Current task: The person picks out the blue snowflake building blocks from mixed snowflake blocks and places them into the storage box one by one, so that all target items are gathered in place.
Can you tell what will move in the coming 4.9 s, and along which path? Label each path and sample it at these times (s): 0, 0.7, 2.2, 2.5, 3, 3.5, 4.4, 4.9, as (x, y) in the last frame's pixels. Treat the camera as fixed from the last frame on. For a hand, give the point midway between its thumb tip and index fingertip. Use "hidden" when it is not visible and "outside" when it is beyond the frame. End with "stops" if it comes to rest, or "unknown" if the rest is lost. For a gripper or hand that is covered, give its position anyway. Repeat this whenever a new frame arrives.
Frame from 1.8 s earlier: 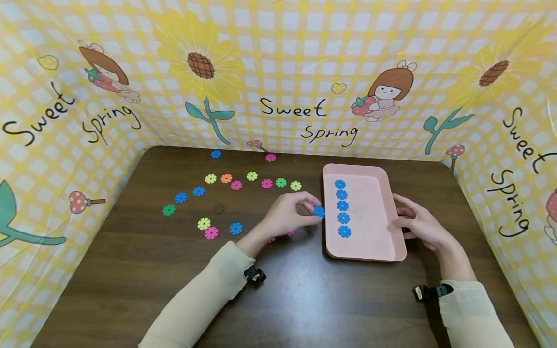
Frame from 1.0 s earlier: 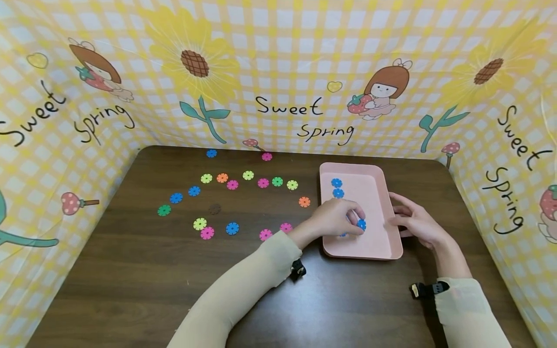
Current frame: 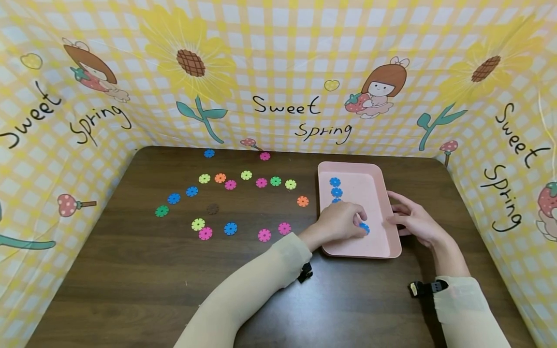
blue snowflake block: (231, 229) (231, 229) (231, 228) (230, 228) (232, 228) (235, 229) (271, 222) (312, 217)
left hand: (355, 225) (331, 219) (224, 225) (223, 228) (223, 229) (228, 230) (262, 223) (303, 217)

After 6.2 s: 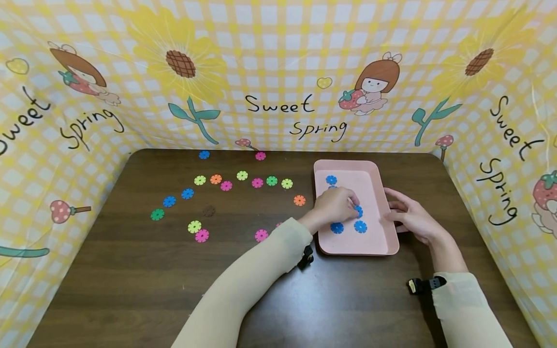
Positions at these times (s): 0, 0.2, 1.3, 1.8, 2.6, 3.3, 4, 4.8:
blue snowflake block: (170, 201) (170, 201) (170, 201) (170, 201) (170, 201) (167, 202) (169, 203) (184, 191)
left hand: (347, 209) (348, 209) (314, 198) (266, 190) (175, 194) (161, 202) (162, 203) (177, 189)

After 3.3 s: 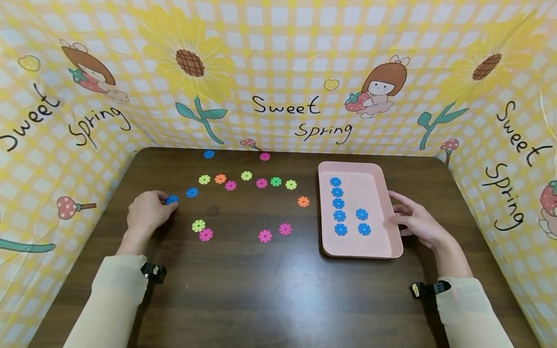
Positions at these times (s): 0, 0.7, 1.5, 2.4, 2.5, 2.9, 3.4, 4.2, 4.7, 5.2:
blue snowflake block: (172, 200) (174, 202) (190, 190) (271, 187) (280, 185) (317, 183) (350, 190) (358, 200) stops
left hand: (166, 200) (167, 201) (183, 188) (263, 188) (272, 186) (308, 184) (340, 189) (348, 198) (346, 197) (315, 182)

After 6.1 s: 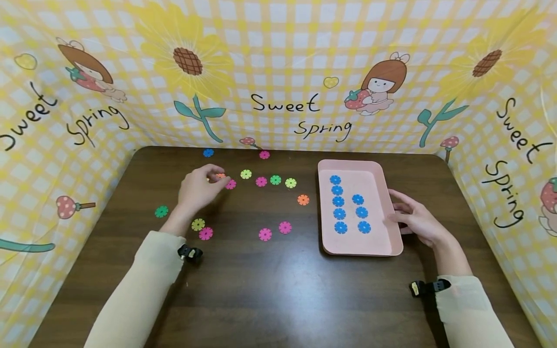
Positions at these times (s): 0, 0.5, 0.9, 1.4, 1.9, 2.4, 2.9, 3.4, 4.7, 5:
blue snowflake block: (191, 191) (191, 189) (192, 190) (191, 191) (190, 192) (193, 188) (212, 180) (243, 175) (343, 178) (355, 182)
left hand: (219, 175) (189, 186) (187, 190) (185, 192) (184, 192) (188, 188) (205, 180) (237, 176) (333, 176) (344, 182)

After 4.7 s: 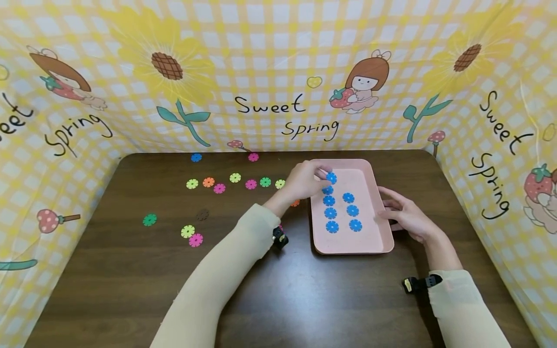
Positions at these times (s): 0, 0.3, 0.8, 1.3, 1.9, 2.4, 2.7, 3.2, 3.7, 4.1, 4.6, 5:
blue snowflake block: (332, 178) (344, 181) (344, 185) stops
left hand: (322, 176) (334, 181) (334, 183) (335, 183) (314, 169) (280, 156) (257, 153) (217, 155) (193, 158) (187, 158) (191, 159) (191, 162)

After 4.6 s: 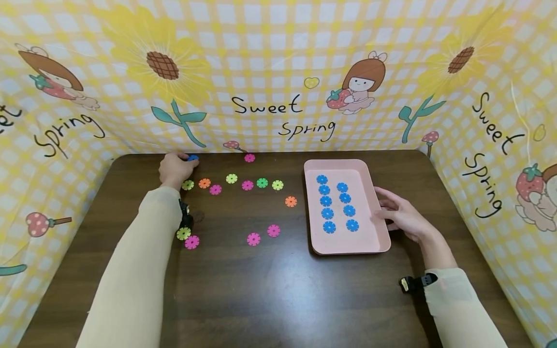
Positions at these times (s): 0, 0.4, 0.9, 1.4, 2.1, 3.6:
blue snowflake block: (193, 159) (194, 161) (200, 166) (231, 161) (301, 162) (339, 178)
left hand: (186, 160) (187, 163) (193, 166) (225, 162) (293, 163) (330, 174)

